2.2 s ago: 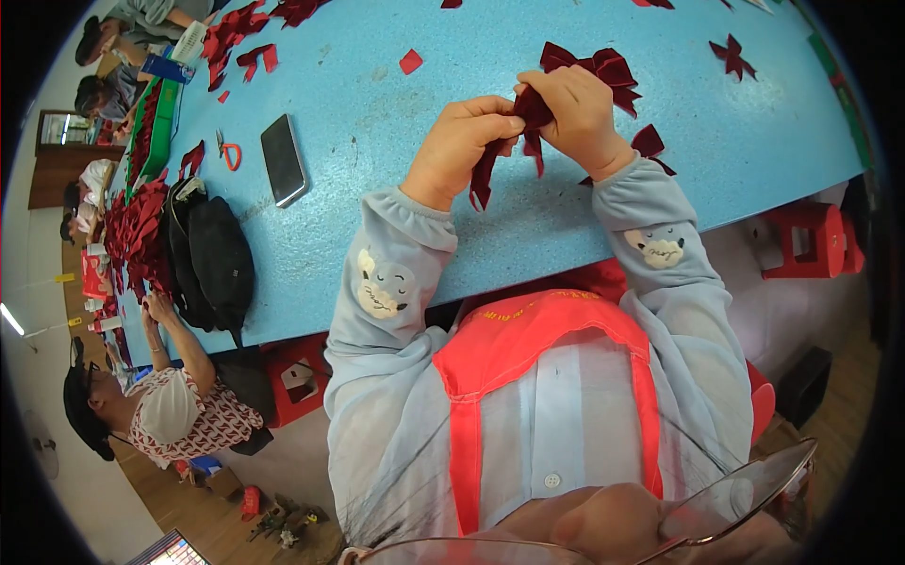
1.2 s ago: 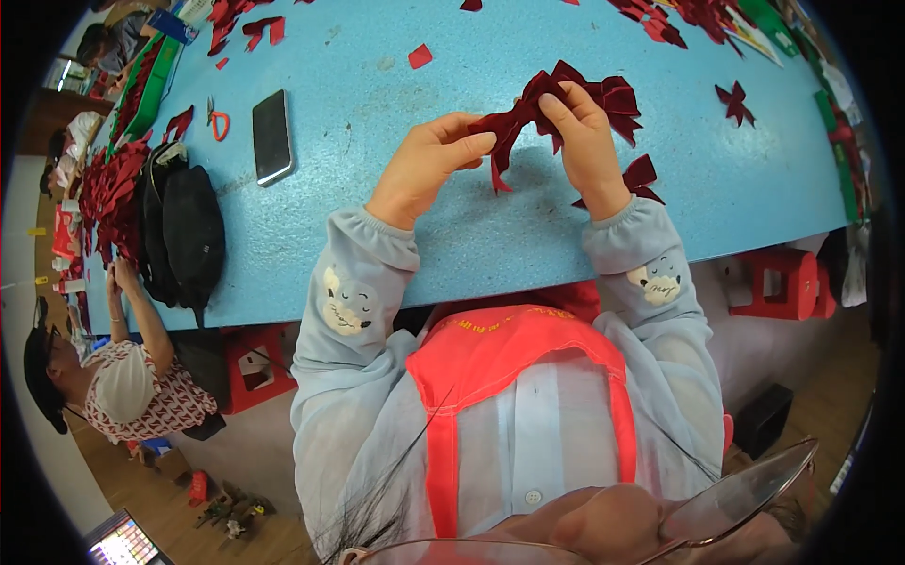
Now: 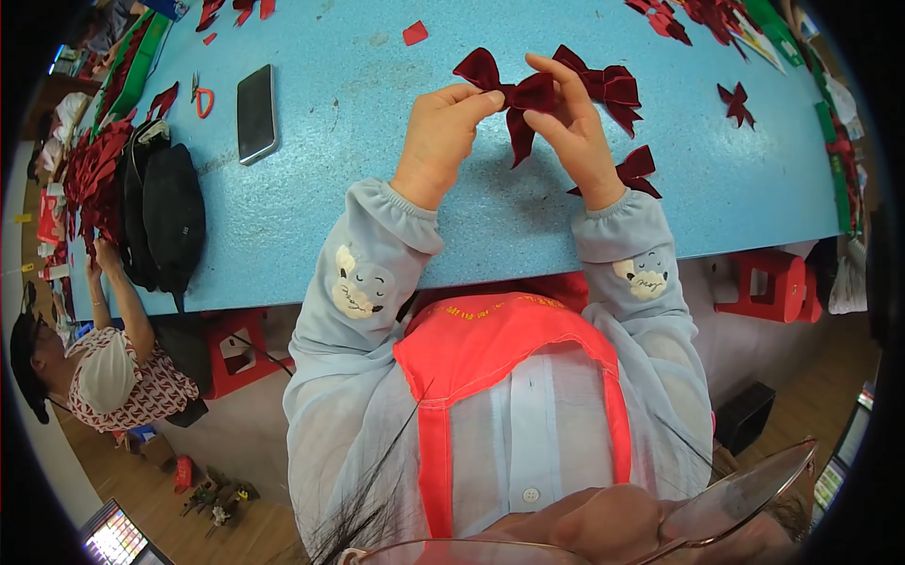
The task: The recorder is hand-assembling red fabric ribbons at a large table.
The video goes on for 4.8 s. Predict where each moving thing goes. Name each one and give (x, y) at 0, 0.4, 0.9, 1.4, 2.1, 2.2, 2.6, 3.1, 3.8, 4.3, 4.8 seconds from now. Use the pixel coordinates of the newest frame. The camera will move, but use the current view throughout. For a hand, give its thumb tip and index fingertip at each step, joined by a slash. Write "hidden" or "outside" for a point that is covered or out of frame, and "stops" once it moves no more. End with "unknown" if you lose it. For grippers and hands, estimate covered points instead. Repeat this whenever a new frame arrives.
dark red velvet ribbon bow: (509, 95) (517, 98) (525, 105) (524, 105) (541, 99) (544, 100) (518, 107) (506, 113) (508, 118) (517, 116) (519, 116)
left hand: (502, 96)/(503, 110) (512, 106)/(513, 118) (521, 117)/(516, 127) (542, 116)/(531, 109) (525, 115)/(526, 116) (521, 121)/(525, 121) (505, 107)/(511, 103) (506, 103)/(499, 98) (505, 100)/(497, 95) (518, 122)/(516, 109) (521, 120)/(510, 115)
right hand: (536, 107)/(530, 66) (547, 101)/(541, 62) (550, 101)/(542, 78) (550, 102)/(550, 87) (566, 85)/(558, 71) (570, 82)/(559, 72) (545, 82)/(534, 72) (531, 95)/(533, 86) (527, 102)/(522, 89) (528, 102)/(520, 92) (537, 93)/(528, 82)

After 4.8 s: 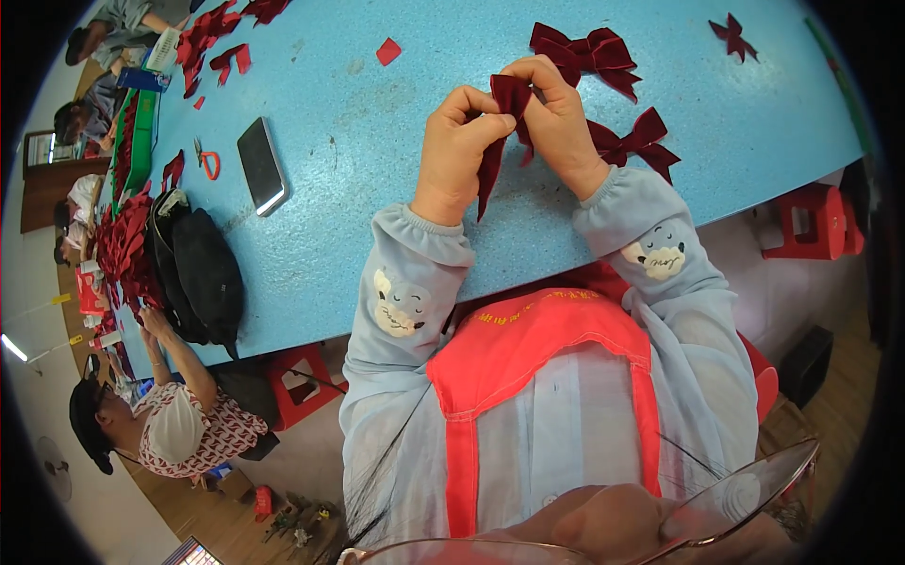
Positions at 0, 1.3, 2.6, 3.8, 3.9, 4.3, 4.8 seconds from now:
dark red velvet ribbon bow: (508, 113) (504, 118) (503, 107) (485, 116) (488, 115) (501, 124) (502, 120)
left hand: (510, 117)/(498, 115) (494, 91)/(489, 91) (507, 108)/(503, 105) (464, 105)/(470, 118) (472, 108)/(477, 122) (497, 119)/(497, 125) (491, 120)/(494, 127)
right hand: (521, 83)/(508, 75) (521, 79)/(516, 73) (514, 88)/(507, 78) (506, 92)/(497, 90) (506, 93)/(498, 92) (513, 91)/(503, 86) (511, 98)/(496, 85)

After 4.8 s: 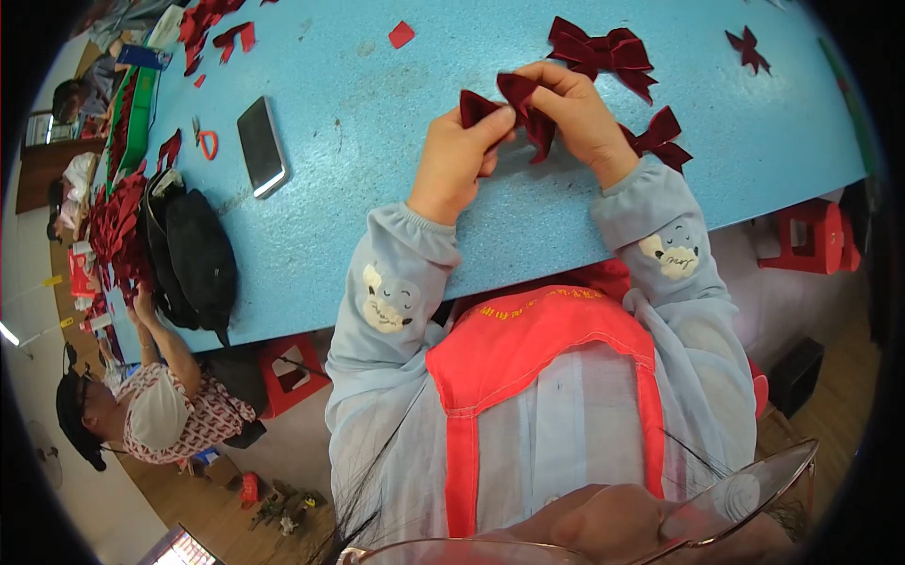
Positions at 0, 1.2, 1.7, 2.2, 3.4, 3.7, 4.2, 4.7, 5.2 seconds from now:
dark red velvet ribbon bow: (515, 112) (526, 87) (532, 85) (537, 79) (544, 79) (547, 74) (534, 85) (534, 99) (545, 99)
left hand: (505, 111)/(505, 119) (480, 78)/(499, 88) (476, 75)/(496, 89) (482, 68)/(505, 84) (520, 67)/(533, 82) (508, 65)/(526, 80) (493, 64)/(509, 79) (548, 92)/(549, 89) (550, 90)/(544, 88)
right hand: (525, 90)/(510, 76) (562, 73)/(543, 55) (567, 78)/(554, 49) (571, 62)/(558, 44) (568, 56)/(550, 51) (578, 54)/(565, 48) (558, 65)/(542, 55) (545, 69)/(527, 67) (557, 73)/(541, 62)

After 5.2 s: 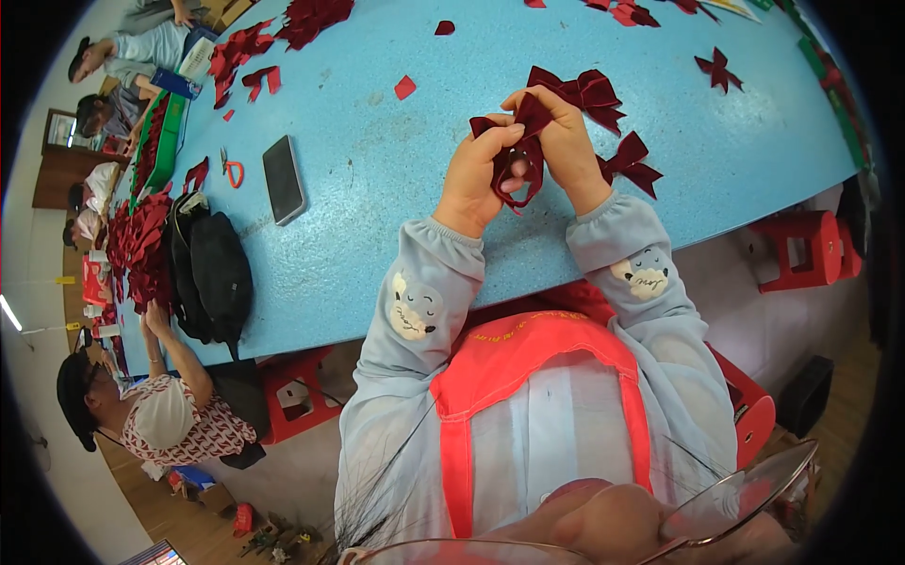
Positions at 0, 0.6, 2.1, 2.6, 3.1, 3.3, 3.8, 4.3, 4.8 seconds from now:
dark red velvet ribbon bow: (519, 133) (525, 122) (550, 157) (562, 179) (579, 188) (583, 192) (536, 145) (491, 141) (503, 140)
left hand: (520, 124)/(517, 124) (519, 119)/(525, 115) (531, 176)/(534, 152) (554, 200)/(550, 174) (564, 229)/(571, 201) (569, 235)/(573, 209) (525, 177)/(521, 152) (469, 147)/(467, 120) (504, 138)/(509, 127)
right hand: (529, 110)/(516, 102) (534, 94)/(526, 95) (567, 146)/(559, 131) (572, 187)/(586, 154) (599, 172)/(603, 161) (606, 166)/(613, 165) (554, 109)/(553, 107) (492, 108)/(485, 117) (504, 101)/(493, 114)

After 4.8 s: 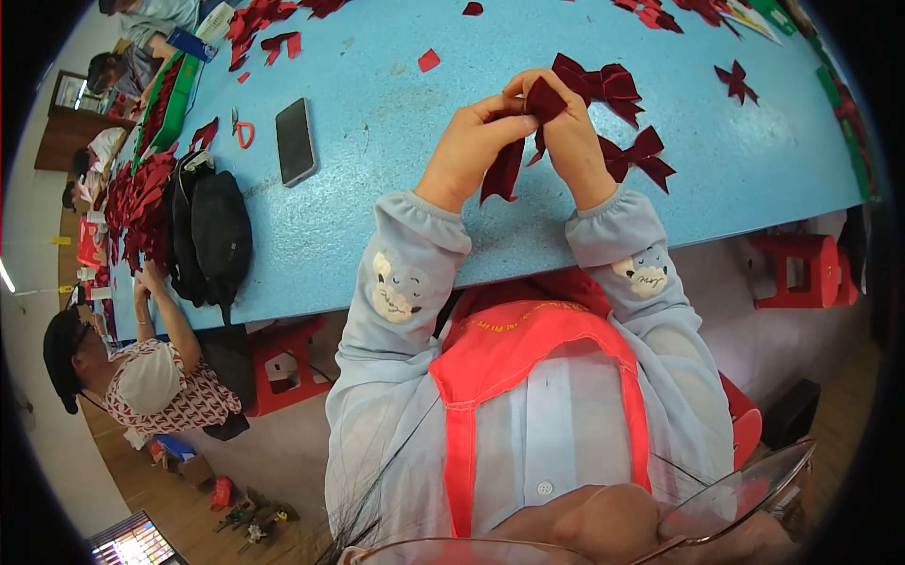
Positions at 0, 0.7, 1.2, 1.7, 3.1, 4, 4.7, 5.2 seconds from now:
dark red velvet ribbon bow: (529, 120) (541, 124) (526, 121) (550, 160) (505, 129) (501, 108) (525, 120) (519, 109)
left hand: (530, 118)/(535, 109) (534, 117)/(549, 110) (519, 119)/(531, 116) (522, 108)/(521, 110) (476, 122)/(475, 110) (470, 123)/(478, 95) (513, 112)/(510, 98) (524, 98)/(533, 104)
right hand: (533, 82)/(521, 94) (540, 93)/(539, 101) (534, 106)/(529, 102) (542, 127)/(524, 111) (543, 137)/(522, 125) (543, 97)/(536, 84) (525, 101)/(517, 97) (538, 85)/(529, 81)

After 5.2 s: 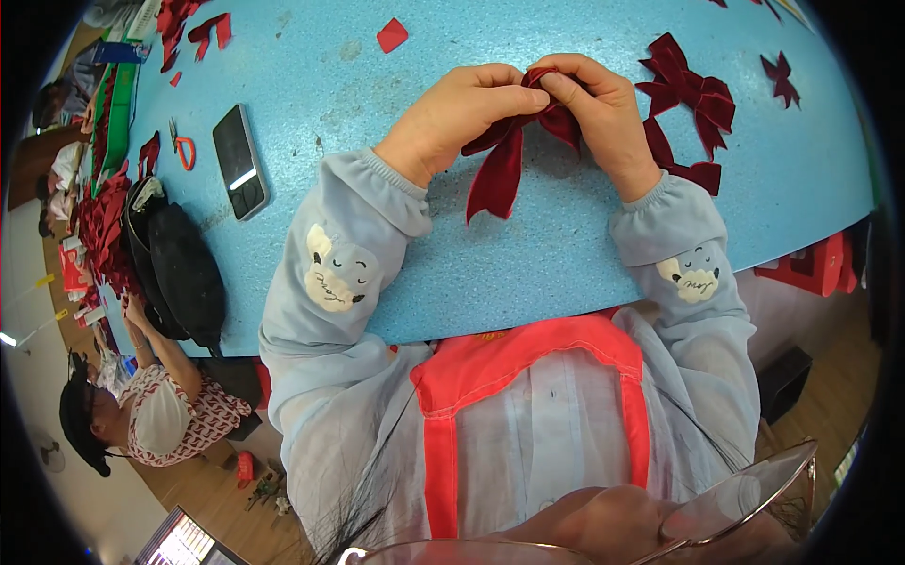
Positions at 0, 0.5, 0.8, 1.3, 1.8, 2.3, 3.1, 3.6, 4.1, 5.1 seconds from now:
dark red velvet ribbon bow: (523, 113) (527, 114) (529, 116) (530, 129) (534, 125) (542, 137) (530, 118) (543, 120) (541, 98) (532, 98)
left hand: (532, 100)/(544, 106) (528, 117)/(532, 119) (524, 97)/(530, 96) (515, 98)/(521, 98) (516, 99)/(523, 82) (522, 117)/(542, 103) (526, 115)/(518, 104) (540, 114)/(533, 105) (527, 77)/(523, 68) (528, 82)/(530, 75)
right hand: (553, 78)/(538, 71) (554, 80)/(540, 72) (546, 89)/(532, 83) (547, 86)/(537, 84) (555, 75)/(540, 74) (547, 87)/(533, 86) (552, 84)/(539, 74) (553, 94)/(537, 69) (537, 100)/(529, 74) (562, 86)/(548, 69)

